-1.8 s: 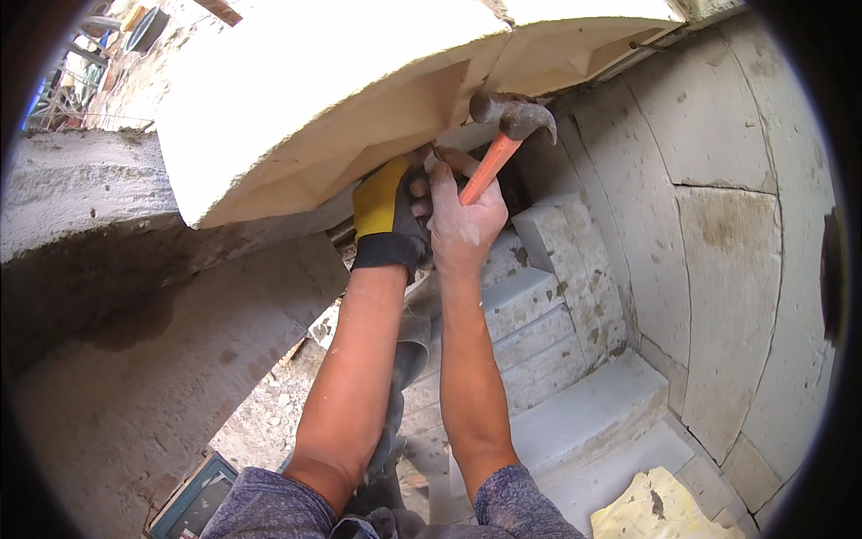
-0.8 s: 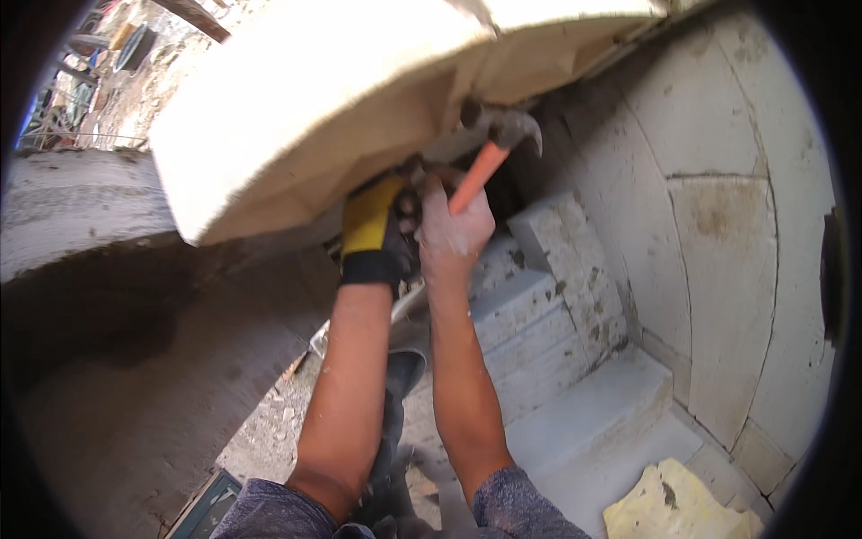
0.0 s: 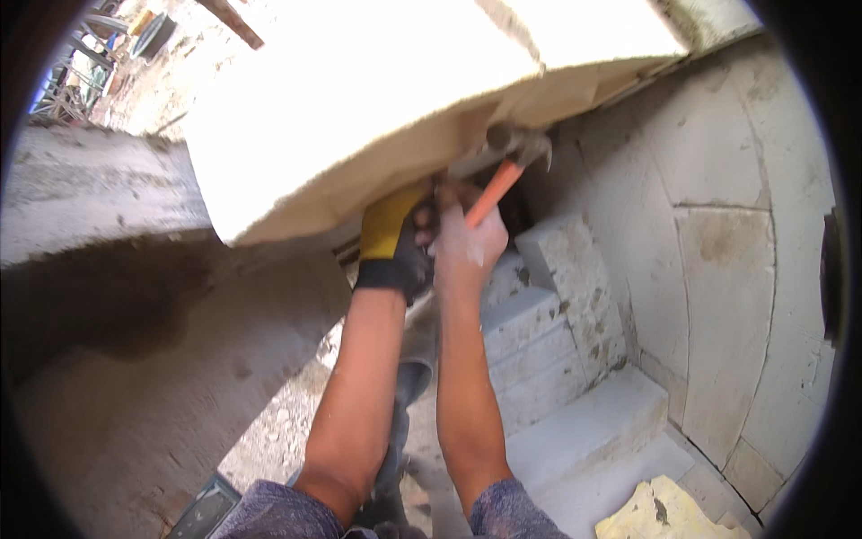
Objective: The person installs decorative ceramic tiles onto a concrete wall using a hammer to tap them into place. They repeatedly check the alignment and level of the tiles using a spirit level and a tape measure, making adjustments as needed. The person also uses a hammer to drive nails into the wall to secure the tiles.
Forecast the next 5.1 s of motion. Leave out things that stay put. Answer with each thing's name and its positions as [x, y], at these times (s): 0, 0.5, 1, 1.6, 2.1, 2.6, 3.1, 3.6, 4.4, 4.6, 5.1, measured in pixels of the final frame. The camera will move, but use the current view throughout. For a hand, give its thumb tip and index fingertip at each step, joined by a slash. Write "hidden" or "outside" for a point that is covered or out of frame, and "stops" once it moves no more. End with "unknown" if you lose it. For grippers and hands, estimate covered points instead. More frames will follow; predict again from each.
claw hammer with orange handle: [493, 193] [494, 199] [494, 199] [516, 218] [476, 243] [478, 265] [466, 238] [471, 236] [484, 265] [485, 262] [466, 237]
left hand: [424, 183]/[425, 180] [427, 186]/[426, 186] [424, 182]/[425, 182] [421, 183]/[425, 172] [422, 180]/[423, 164] [421, 179]/[422, 167] [414, 179]/[419, 164] [415, 174]/[423, 162] [414, 178]/[416, 162] stops
right hand: [448, 192]/[449, 189] [450, 194]/[450, 195] [449, 195]/[449, 199] [478, 220]/[477, 216] [458, 258]/[468, 244] [451, 261]/[454, 251] [456, 253]/[460, 222] [453, 248]/[459, 232] [451, 248]/[457, 227] [450, 257]/[453, 239] [447, 250]/[453, 233]

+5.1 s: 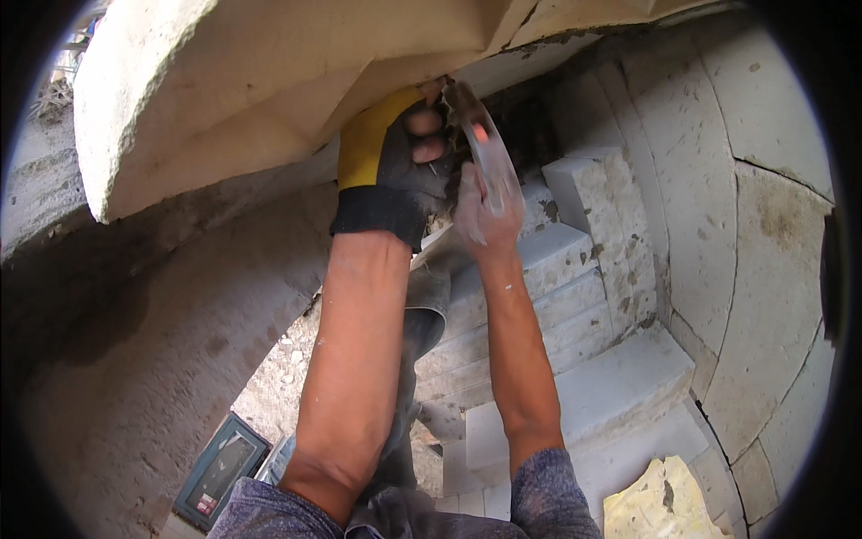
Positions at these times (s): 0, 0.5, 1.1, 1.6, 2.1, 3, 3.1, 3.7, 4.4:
claw hammer with orange handle: [485, 159] [487, 149] [496, 162] [489, 152] [531, 301] [524, 337] [524, 337] [528, 341] [577, 368]
steel nail: [432, 170] [433, 166] [432, 165] [432, 164] [432, 173] [549, 143] [557, 142] [580, 168] [644, 185]
left hand: [407, 79]/[408, 61] [407, 81]/[406, 63] [404, 77]/[408, 64] [397, 78]/[402, 67] [401, 100]/[407, 87] [535, 90]/[541, 85] [542, 91]/[549, 87] [591, 115]/[589, 129] [637, 184]/[629, 182]
right hand: [461, 175]/[469, 154] [473, 169]/[476, 136] [460, 172]/[470, 140] [467, 163]/[473, 134] [518, 288]/[524, 283] [507, 337]/[515, 336] [508, 337]/[515, 337] [513, 342]/[524, 340] [664, 183]/[657, 179]

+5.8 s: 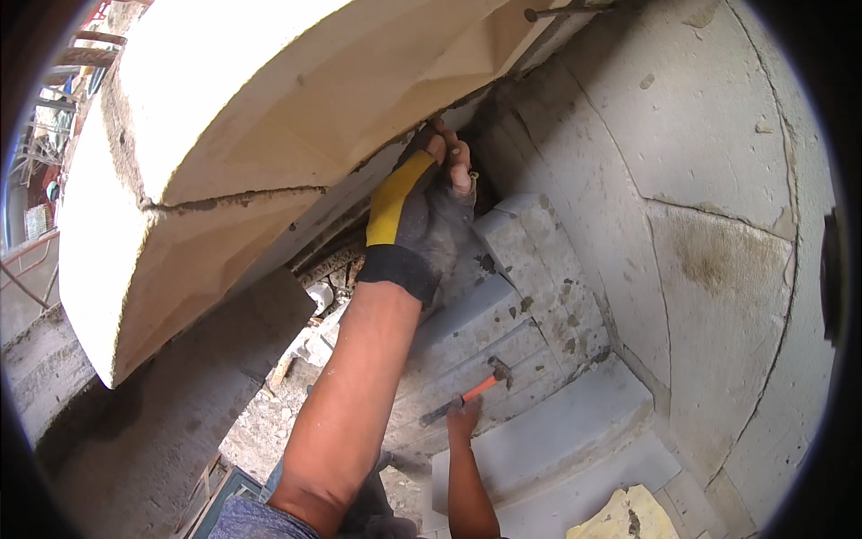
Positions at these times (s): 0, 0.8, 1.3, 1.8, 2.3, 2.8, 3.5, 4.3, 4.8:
claw hammer with orange handle: [473, 392] [474, 392] [509, 374] [483, 227] [496, 239] [497, 242] [506, 245] [517, 251] [535, 239]
steel nail: [453, 150] [449, 147] [434, 138] [434, 137] [434, 136] [434, 135] [440, 135] [436, 132] [432, 129]
left hand: [436, 145]/[445, 132] [431, 136]/[436, 130] [406, 139]/[410, 125] [406, 138]/[419, 127] [429, 155]/[420, 130] [414, 154]/[425, 129] [415, 168]/[421, 131] [420, 165]/[440, 128] [427, 174]/[445, 120]
right hand: [455, 395]/[474, 394] [458, 396]/[471, 394] [490, 382]/[501, 379] [471, 237]/[486, 209] [481, 245]/[493, 217] [470, 234]/[481, 210] [482, 244]/[486, 223] [480, 243]/[487, 221] [488, 240]/[494, 227]

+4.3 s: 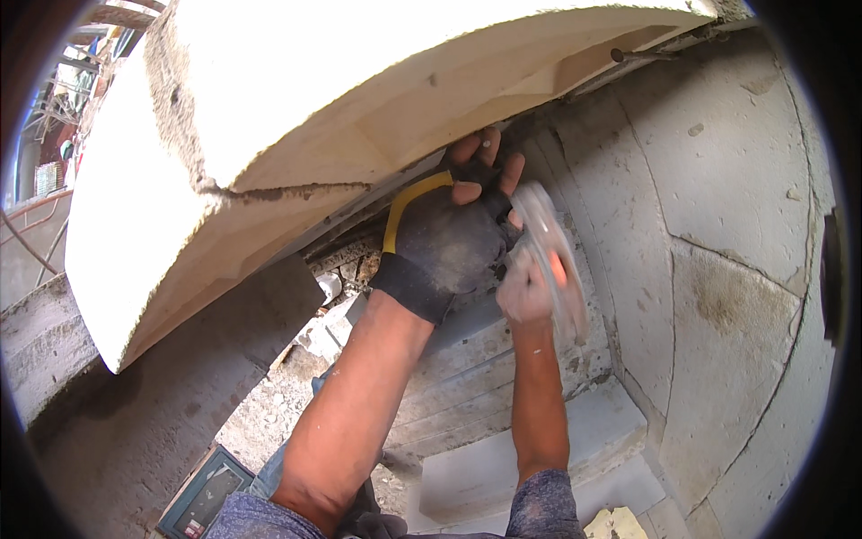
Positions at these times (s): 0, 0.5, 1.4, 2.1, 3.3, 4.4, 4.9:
claw hammer with orange handle: [550, 271] [566, 261] [550, 239] [413, 453] hidden [232, 94] outside
left hand: [466, 173]/[488, 139] [472, 184]/[496, 132] [464, 176]/[476, 137] [487, 345]/[508, 331] [148, 382]/[147, 371] [109, 72]/[128, 59] outside
right hand: [507, 256]/[518, 236] [515, 254]/[522, 242] [532, 242]/[543, 210] [402, 443]/[399, 446] [350, 454]/[365, 445] [226, 119]/[238, 126] [406, 38]/[418, 49]

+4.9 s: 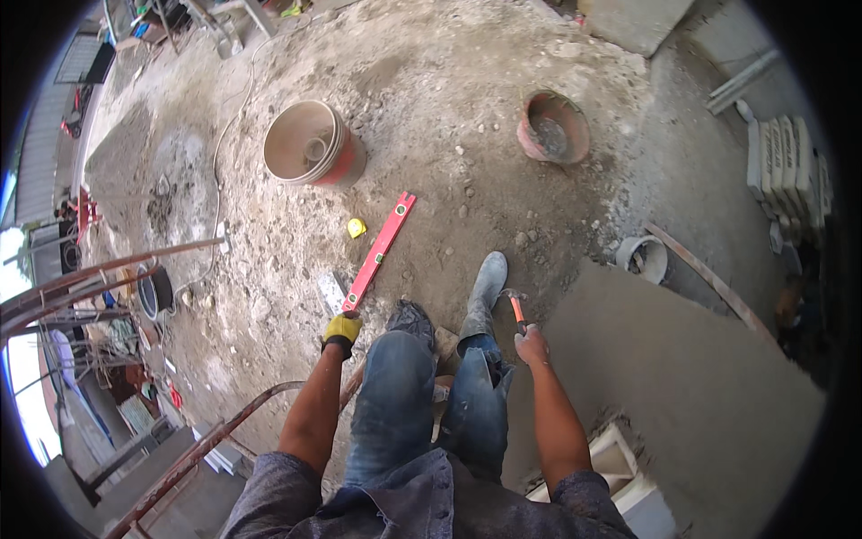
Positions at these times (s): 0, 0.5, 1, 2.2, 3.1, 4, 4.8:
claw hammer with orange handle: [519, 314] [538, 254] [527, 263] stops
red spirit level: [379, 255] [395, 238] [416, 213] [542, 498] [550, 479] [543, 482] [533, 467]
left hand: [360, 317]/[356, 316] [405, 239]/[392, 224] [426, 228]/[431, 200] [635, 439]/[642, 435] [625, 424]/[622, 413] [601, 465]/[590, 455] [582, 479]/[586, 475]
right hand: [519, 336]/[526, 332] [532, 282]/[543, 277] [473, 305]/[493, 293] outside outside/[497, 533] outside [480, 528]/[489, 517]

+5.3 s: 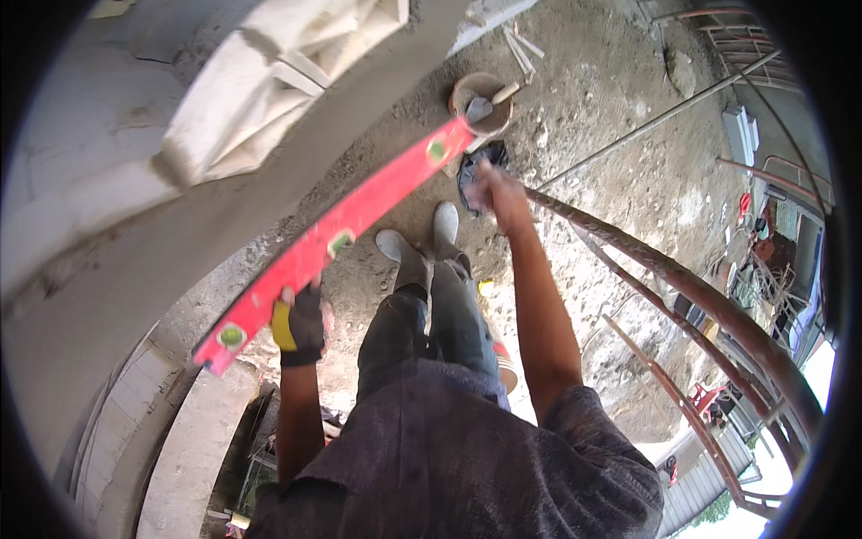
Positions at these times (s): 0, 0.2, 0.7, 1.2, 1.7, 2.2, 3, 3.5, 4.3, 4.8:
red spirit level: [337, 233] [324, 317] [350, 282] [362, 284] [368, 285] [480, 326] [541, 262] [547, 180] [377, 120] [354, 76]
yellow tape measure: [485, 287] [485, 287] [491, 291] [485, 287] [491, 290] [514, 302] [562, 306] [603, 281] [597, 303] [604, 256]
left hand: [286, 282]/[289, 256] [316, 332]/[310, 325] [355, 286]/[345, 269] [362, 279]/[364, 268] [369, 289]/[367, 271] [457, 333]/[460, 303] [494, 297]/[513, 254] [541, 204]/[553, 148] [319, 182]/[326, 174] [291, 146]/[301, 134]
right hand: [483, 165]/[476, 174] [496, 295]/[497, 300] [480, 300]/[503, 292] [482, 313]/[491, 308] [483, 290]/[499, 290] [485, 321]/[528, 282] [551, 294]/[551, 260] [597, 268]/[581, 249] [592, 273]/[584, 281] [596, 209]/[592, 224]

